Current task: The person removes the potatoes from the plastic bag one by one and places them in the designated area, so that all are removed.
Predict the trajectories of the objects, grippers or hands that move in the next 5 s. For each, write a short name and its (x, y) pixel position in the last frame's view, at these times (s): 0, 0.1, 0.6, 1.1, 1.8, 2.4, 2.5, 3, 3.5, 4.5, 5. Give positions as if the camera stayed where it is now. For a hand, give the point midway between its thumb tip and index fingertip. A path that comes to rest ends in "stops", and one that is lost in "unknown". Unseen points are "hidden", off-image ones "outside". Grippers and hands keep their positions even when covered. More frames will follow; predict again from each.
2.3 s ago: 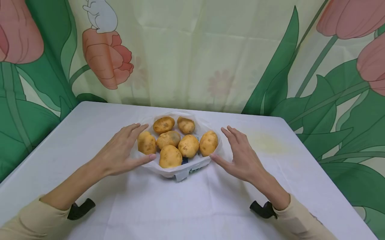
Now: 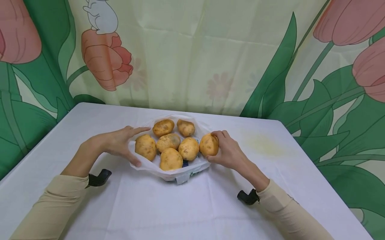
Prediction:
oval yellow potato: (209, 145) (209, 145) (211, 139) (220, 134) (231, 134) (231, 140) stops
right hand: (212, 146) (212, 146) (214, 142) (225, 136) (236, 136) (236, 141) (236, 142) (235, 143) (235, 142) (224, 132) (212, 134)

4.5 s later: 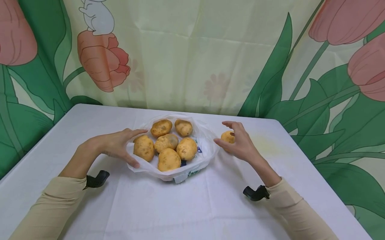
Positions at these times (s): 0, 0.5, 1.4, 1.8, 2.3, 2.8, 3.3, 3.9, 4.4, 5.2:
round yellow potato with brown spots: (186, 149) (186, 149) (186, 149) (186, 149) (187, 149) (186, 149) (186, 149) (187, 148) (190, 146) (200, 144)
right hand: (221, 132) (210, 134) (198, 140) (193, 143) (188, 146) (186, 149) (186, 149) (186, 148) (190, 146) (201, 145)

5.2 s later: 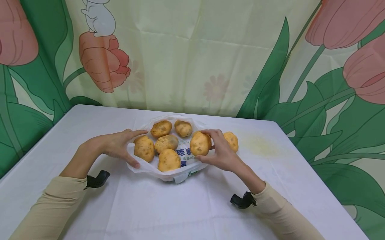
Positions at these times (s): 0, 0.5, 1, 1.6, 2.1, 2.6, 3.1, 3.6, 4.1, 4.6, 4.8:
round yellow potato with brown spots: (200, 144) (208, 141) (217, 138) (227, 138) (236, 137) (243, 137) (248, 140) (249, 141) (248, 144) (247, 145) (246, 146)
right hand: (201, 145) (209, 143) (218, 141) (230, 139) (239, 137) (246, 138) (251, 141) (253, 142) (250, 144) stops

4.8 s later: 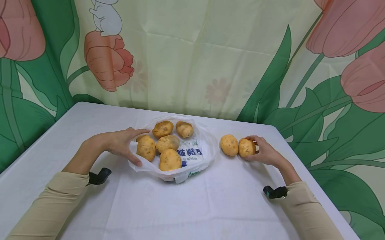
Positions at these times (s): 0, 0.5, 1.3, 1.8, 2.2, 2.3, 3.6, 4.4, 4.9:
right hand: (248, 148) (247, 148) (244, 144) (236, 143) (229, 142) (227, 141) (206, 146) (192, 150) (186, 151)

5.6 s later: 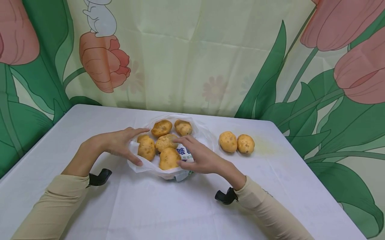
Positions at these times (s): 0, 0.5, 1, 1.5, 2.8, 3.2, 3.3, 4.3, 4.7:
large lumpy yellow potato: (170, 159) (170, 159) (170, 161) (169, 163) (169, 160) (172, 156) (172, 156) (190, 150) (198, 148)
right hand: (177, 153) (173, 155) (171, 159) (170, 163) (170, 161) (173, 157) (173, 157) (193, 152) (199, 150)

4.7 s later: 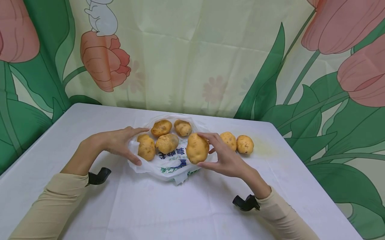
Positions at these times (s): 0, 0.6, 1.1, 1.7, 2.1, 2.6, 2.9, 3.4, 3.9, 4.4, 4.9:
large lumpy yellow potato: (197, 149) (207, 145) (214, 146) (221, 144) (227, 143) (237, 140) (244, 139) (252, 138) (256, 138) (259, 139) (263, 140)
right hand: (199, 150) (210, 147) (216, 148) (223, 147) (230, 144) (240, 142) (247, 140) (255, 139) (260, 139) (263, 139) (268, 139)

